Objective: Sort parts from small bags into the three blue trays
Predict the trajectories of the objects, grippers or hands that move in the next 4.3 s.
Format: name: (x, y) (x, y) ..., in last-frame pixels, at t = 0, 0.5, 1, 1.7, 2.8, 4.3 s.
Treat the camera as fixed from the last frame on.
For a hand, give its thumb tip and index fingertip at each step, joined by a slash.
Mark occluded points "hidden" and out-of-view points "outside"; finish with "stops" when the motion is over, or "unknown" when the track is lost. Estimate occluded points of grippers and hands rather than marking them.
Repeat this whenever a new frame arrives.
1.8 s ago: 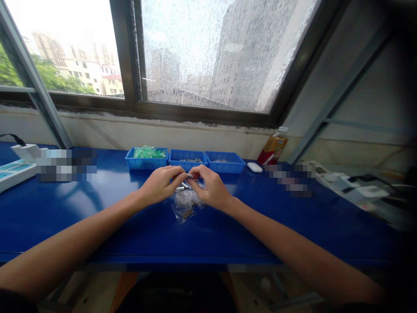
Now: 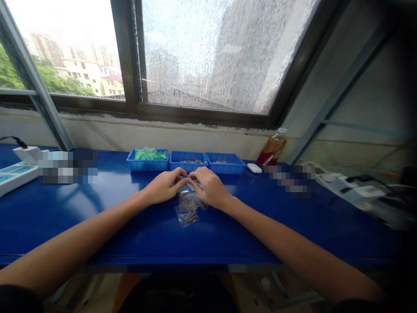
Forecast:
small silver metal cylinder: (188, 177) (189, 178) (190, 176) (208, 162) hidden hidden
small silver metal cylinder: hidden hidden hidden (183, 188) (185, 178) hidden
left hand: (187, 181)/(186, 179) (185, 177)/(183, 185) (187, 177)/(186, 179) (181, 188)/(181, 188) (183, 174)/(180, 183) (181, 180)/(182, 181)
right hand: (190, 181)/(189, 181) (190, 183)/(189, 178) (189, 183)/(189, 177) (211, 162)/(209, 161) (190, 183)/(190, 176) (203, 168)/(204, 162)

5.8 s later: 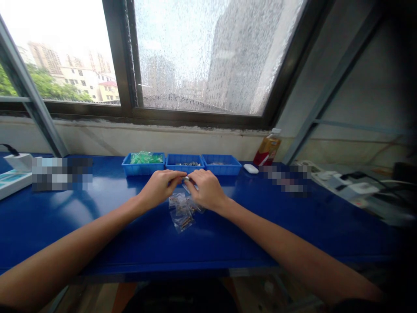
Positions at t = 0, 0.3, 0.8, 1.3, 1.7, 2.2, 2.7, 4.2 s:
small silver metal cylinder: (186, 177) (186, 179) (193, 168) hidden hidden hidden hidden hidden
small clear bag of parts: hidden hidden hidden (172, 181) (184, 186) (184, 179) (199, 161) hidden
left hand: (181, 179)/(187, 176) (182, 180)/(183, 183) (184, 192)/(181, 190) (179, 187)/(174, 183) (181, 185)/(181, 186) (183, 174)/(182, 179) (191, 195)/(189, 186) (182, 172)/(184, 181)
right hand: (186, 182)/(189, 184) (187, 180)/(187, 177) (196, 169)/(196, 171) (200, 164)/(202, 165) (183, 181)/(186, 187) (186, 184)/(184, 183) (203, 163)/(200, 165) (193, 180)/(183, 176)

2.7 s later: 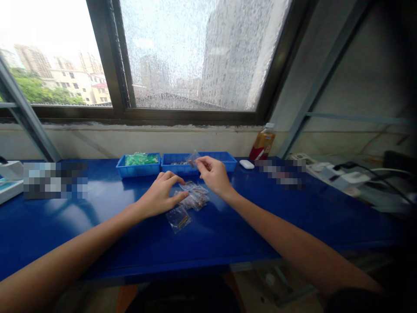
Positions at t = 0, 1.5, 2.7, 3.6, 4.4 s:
small clear bag of parts: hidden (177, 174) (183, 179) (174, 177) (185, 178)
left hand: (186, 193)/(184, 185) (176, 171)/(179, 180) (177, 177)/(179, 177) (176, 177)/(173, 179) (179, 177)/(181, 184)
right hand: (197, 161)/(195, 163) (187, 178)/(178, 175) (183, 174)/(181, 185) (202, 162)/(204, 165) (188, 176)/(185, 177)

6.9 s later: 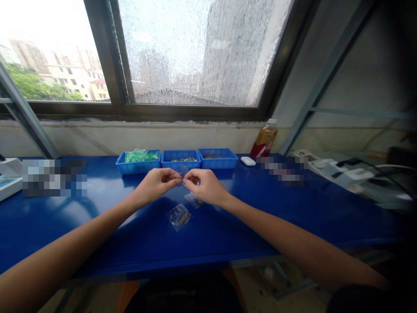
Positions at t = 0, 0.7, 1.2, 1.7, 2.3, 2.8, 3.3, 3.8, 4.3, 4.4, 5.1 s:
small clear bag of parts: (182, 178) (180, 180) (180, 171) (201, 158) hidden hidden hidden hidden hidden hidden hidden
small clear bag of parts: (195, 200) (195, 200) (195, 200) (195, 200) (187, 195) (172, 184) (183, 181) (184, 177) (176, 177) (176, 178) (190, 174)
left hand: (181, 181)/(181, 182) (174, 175)/(178, 177) (178, 171)/(179, 178) (187, 189)/(188, 175) (182, 192)/(183, 185) (178, 188)/(176, 179) (185, 185)/(182, 179) (177, 181)/(179, 176) (172, 163)/(178, 181) (176, 165)/(178, 180) (183, 187)/(189, 187)
right hand: (185, 181)/(184, 184) (185, 174)/(184, 182) (184, 179)/(181, 179) (209, 150)/(208, 152) (196, 172)/(190, 171) (196, 178)/(191, 184) (186, 186)/(184, 188) (193, 174)/(181, 170) (191, 186)/(174, 181) (189, 188)/(174, 181) (192, 169)/(190, 164)

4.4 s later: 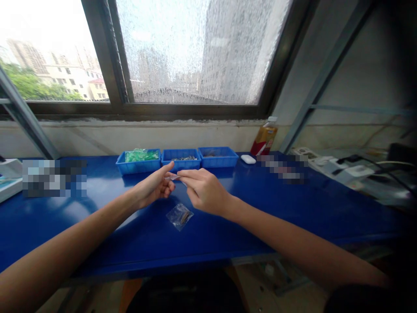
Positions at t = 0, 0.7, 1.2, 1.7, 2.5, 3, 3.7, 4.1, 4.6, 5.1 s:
small clear bag of parts: (175, 177) (188, 173) (219, 155) hidden hidden hidden hidden hidden hidden hidden
small clear bag of brass pins: (180, 217) (180, 217) (179, 212) (179, 177) (181, 177) (185, 178) (184, 178) stops
left hand: (175, 164)/(177, 178) (183, 186)/(189, 186) (178, 222)/(185, 206) (179, 172)/(180, 179) (174, 172)/(178, 175) (179, 168)/(184, 178) (172, 177)/(180, 185) (178, 171)/(181, 182) (182, 180)/(182, 176) (181, 173)/(180, 184)
right hand: (189, 186)/(174, 180) (191, 167)/(189, 162) (219, 153)/(219, 153) (182, 179)/(182, 185) (186, 175)/(183, 176) (195, 175)/(186, 178) (188, 183)/(181, 187) (190, 179)/(181, 175) (186, 179)/(184, 180) (188, 181)/(182, 184)

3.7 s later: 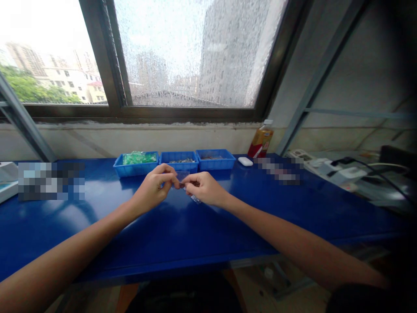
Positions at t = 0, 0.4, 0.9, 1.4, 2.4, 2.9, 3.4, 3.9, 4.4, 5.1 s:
small clear bag of brass pins: (182, 180) (179, 182) (182, 181) (179, 181) (220, 144) hidden hidden hidden hidden hidden
small clear bag of parts: (188, 184) (188, 184) (188, 184) (188, 184) (188, 184) (180, 185) (184, 183) (181, 181) (184, 177) (179, 182)
left hand: (170, 179)/(178, 188) (176, 173)/(179, 184) (180, 182)/(180, 179) (179, 175)/(178, 186) (190, 205)/(195, 184) (180, 196)/(182, 187) (185, 188)/(185, 186) (179, 186)/(181, 188) (178, 175)/(178, 186) (179, 178)/(179, 181)
right hand: (186, 186)/(179, 189) (187, 182)/(179, 178) (184, 181)/(182, 182) (186, 184)/(180, 186) (219, 146)/(219, 140) (200, 186)/(194, 182) (190, 180)/(187, 177) (183, 183)/(184, 183) (188, 173)/(190, 174) (185, 178)/(186, 177)

